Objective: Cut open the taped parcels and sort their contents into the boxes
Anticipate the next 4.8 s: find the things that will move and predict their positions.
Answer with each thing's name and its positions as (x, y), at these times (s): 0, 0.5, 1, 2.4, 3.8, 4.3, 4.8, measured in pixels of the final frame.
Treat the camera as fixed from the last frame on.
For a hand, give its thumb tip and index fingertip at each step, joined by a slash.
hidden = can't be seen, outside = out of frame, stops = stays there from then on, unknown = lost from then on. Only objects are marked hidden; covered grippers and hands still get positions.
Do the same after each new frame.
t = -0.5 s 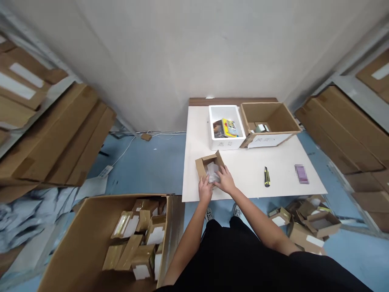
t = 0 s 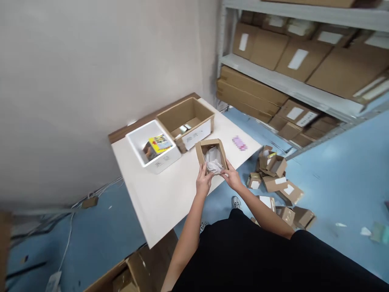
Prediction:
white wrapping sheet: (213, 160) (302, 153) hidden hidden hidden hidden hidden
small open cardboard box: (212, 157) (290, 153) hidden hidden hidden hidden hidden
small taped cardboard parcel: hidden hidden hidden hidden (161, 285) outside outside
left hand: (213, 176)/(215, 172) (291, 162)/(294, 161) (301, 157)/(307, 150) outside (162, 280)/(158, 285) outside unknown
right hand: (221, 174)/(219, 173) (299, 166)/(298, 164) (319, 158)/(319, 153) outside (153, 281)/(153, 276) outside outside

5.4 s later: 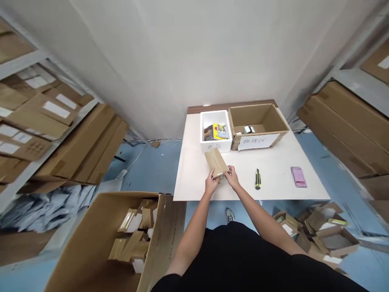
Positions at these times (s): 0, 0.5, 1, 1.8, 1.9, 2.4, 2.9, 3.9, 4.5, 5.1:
small taped cardboard parcel: (216, 163) (226, 173) stops
black and yellow utility knife: (258, 179) (258, 179) (258, 179) (254, 176) (250, 166) (224, 165) stops
left hand: (219, 178)/(214, 167) (223, 184)/(223, 176) (227, 178)/(220, 165) (229, 178)/(221, 167) stops
right hand: (224, 172)/(226, 167) (233, 184)/(236, 179) (237, 178)/(240, 174) (252, 175)/(254, 172) (247, 168)/(248, 162) (227, 168)/(222, 162) (226, 169)/(222, 163) (226, 168)/(223, 163) stops

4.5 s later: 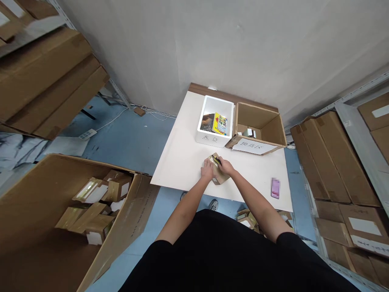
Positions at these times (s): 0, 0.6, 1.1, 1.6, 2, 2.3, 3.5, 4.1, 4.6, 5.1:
black and yellow utility knife: (216, 162) (216, 163) (219, 166) (229, 181) (241, 184) (236, 169) (236, 177) (239, 182) (235, 171) (228, 155)
left hand: (217, 177)/(213, 163) (217, 177)/(213, 163) (216, 177)/(213, 163) (216, 177)/(213, 162) (217, 175)/(212, 163) (221, 179)/(212, 169) (215, 174)/(216, 165) (214, 174)/(215, 165) (217, 174)/(216, 165) (211, 178)/(207, 175)
right hand: (219, 164)/(217, 159) (219, 165)/(216, 160) (220, 171)/(218, 165) (232, 186)/(226, 180) (240, 188)/(238, 181) (227, 172)/(235, 165) (234, 174)/(233, 170) (236, 180)/(234, 175) (227, 174)/(235, 168) (221, 159)/(229, 153)

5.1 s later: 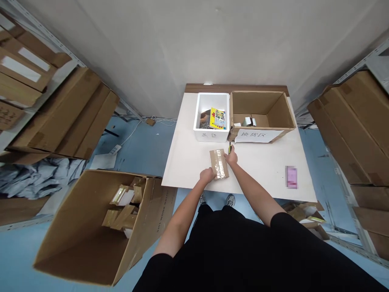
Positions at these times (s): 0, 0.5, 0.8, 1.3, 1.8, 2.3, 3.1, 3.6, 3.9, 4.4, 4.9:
small taped cardboard parcel: (219, 164) (220, 164) (217, 165) (216, 166) (215, 167) (217, 166) (221, 167) (208, 165) (219, 165) (213, 164) (214, 164)
black and yellow utility knife: (230, 149) (235, 170) (235, 157) (237, 173) (237, 176) (238, 173) (235, 172) (223, 170) (234, 170) (221, 169) (216, 159)
left hand: (215, 174)/(211, 172) (215, 176)/(226, 163) (224, 174)/(218, 162) (224, 172)/(218, 162) (223, 172)/(216, 163) (221, 171)/(216, 159) (222, 179)/(212, 164) (203, 172)/(203, 169) (215, 172)/(215, 171) (209, 168)/(207, 155) (218, 173)/(212, 157)
right hand: (224, 154)/(232, 147) (227, 173)/(238, 164) (228, 162)/(236, 151) (235, 169)/(235, 165) (235, 174)/(234, 169) (234, 171)/(238, 165) (230, 169)/(232, 169) (219, 169)/(221, 169) (227, 169)/(229, 168) (216, 170)/(217, 168) (215, 160)/(215, 153)

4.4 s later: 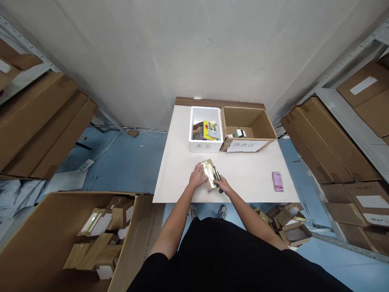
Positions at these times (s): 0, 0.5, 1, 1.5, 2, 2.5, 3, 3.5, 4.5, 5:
black and yellow utility knife: (218, 178) (211, 169) (210, 167) (212, 170) (222, 180) (234, 182) (227, 168) (230, 178) (231, 185) (227, 174)
left hand: (206, 179)/(202, 166) (214, 183)/(207, 167) (214, 183)/(207, 167) (213, 182)/(207, 166) (213, 182)/(206, 166) (214, 181)/(206, 167) (212, 184)/(203, 176) (212, 181)/(212, 171) (212, 181)/(212, 171) (209, 174)/(207, 165)
right hand: (213, 180)/(214, 178) (211, 170)/(210, 163) (209, 171)/(209, 164) (213, 180)/(210, 166) (224, 185)/(219, 177) (234, 187)/(232, 179) (220, 173)/(226, 166) (228, 175)/(227, 171) (229, 185)/(228, 179) (218, 178)/(226, 172)

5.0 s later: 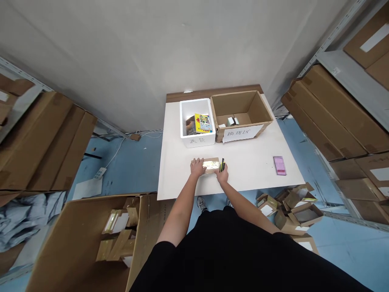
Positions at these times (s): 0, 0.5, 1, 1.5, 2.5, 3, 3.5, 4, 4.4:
black and yellow utility knife: (222, 165) (215, 151) (225, 168) (223, 158) (227, 173) (245, 166) (255, 166) stops
left hand: (205, 167)/(203, 158) (203, 176)/(201, 172) (206, 180)/(211, 167) (210, 174)/(209, 166) (209, 174)/(208, 166) (208, 174)/(207, 167) (210, 173)/(207, 166) (198, 174)/(195, 170) (203, 175)/(199, 173)
right hand: (215, 170)/(224, 163) (211, 157)/(218, 148) (218, 173)/(227, 165) (220, 157)/(223, 153) (226, 174)/(224, 169) (245, 169)/(245, 170) (218, 170)/(222, 166) (207, 161)/(213, 154) (203, 168)/(210, 157)

